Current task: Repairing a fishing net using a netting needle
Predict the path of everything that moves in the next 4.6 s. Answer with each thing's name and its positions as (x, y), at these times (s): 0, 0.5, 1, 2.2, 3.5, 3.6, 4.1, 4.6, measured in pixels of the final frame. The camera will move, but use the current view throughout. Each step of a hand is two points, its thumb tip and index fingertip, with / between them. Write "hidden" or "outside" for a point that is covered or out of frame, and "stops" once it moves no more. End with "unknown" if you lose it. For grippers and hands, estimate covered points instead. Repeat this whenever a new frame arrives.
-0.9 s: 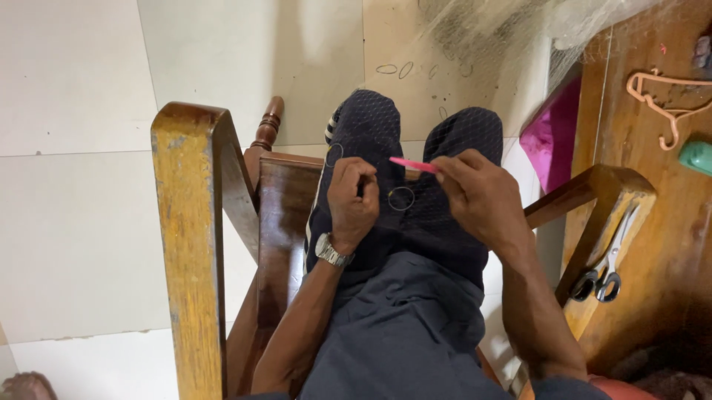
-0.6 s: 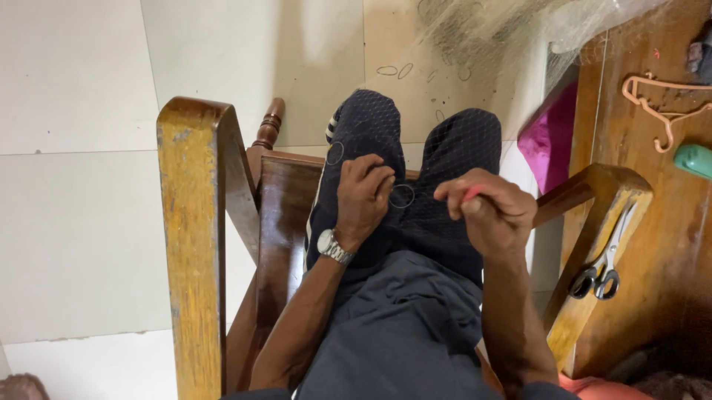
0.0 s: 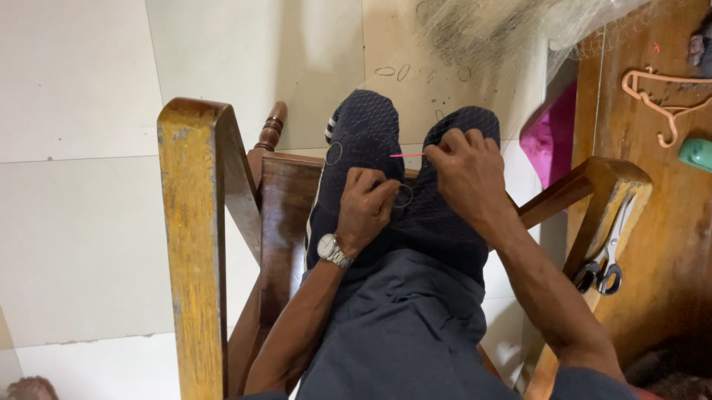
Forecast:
pink netting needle: (423, 154) (409, 156) (370, 164) (383, 278) (416, 285) (416, 285) (401, 292) (365, 299)
translucent fishing net: (441, 127) (438, 107) (446, 130) (442, 146) (457, 150) stops
left hand: (395, 186)/(397, 186) (397, 196)/(397, 195) (398, 193)/(397, 194) (362, 176)/(366, 176) (388, 183)/(394, 185) (388, 182)/(393, 184) (392, 187)/(390, 179) (395, 185)/(393, 181)
right hand: (436, 151)/(434, 158) (415, 148)/(421, 154) (372, 164)/(369, 155) (373, 280)/(357, 279) (405, 286)/(392, 278) (404, 287)/(391, 279) (395, 293)/(384, 281) (358, 304)/(349, 293)

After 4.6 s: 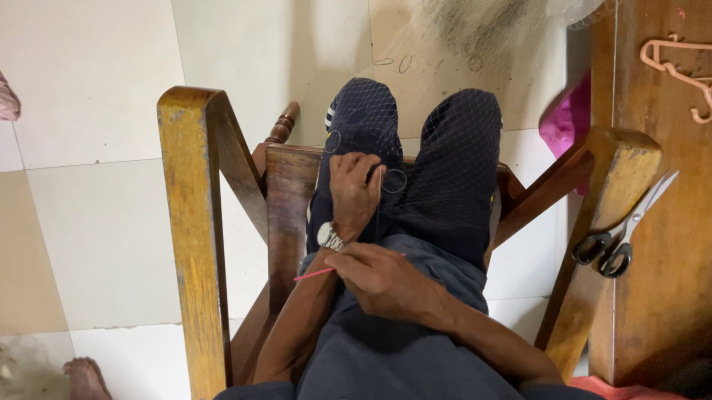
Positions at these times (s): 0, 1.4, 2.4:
pink netting needle: (343, 268) (391, 171) (371, 135)
translucent fishing net: (438, 127) (412, 115) (408, 109)
left hand: (383, 164)/(381, 160) (363, 162)/(362, 160) (377, 167)/(375, 168)
right hand: (335, 271)/(327, 262) (405, 177)/(396, 167) (366, 139)/(363, 136)

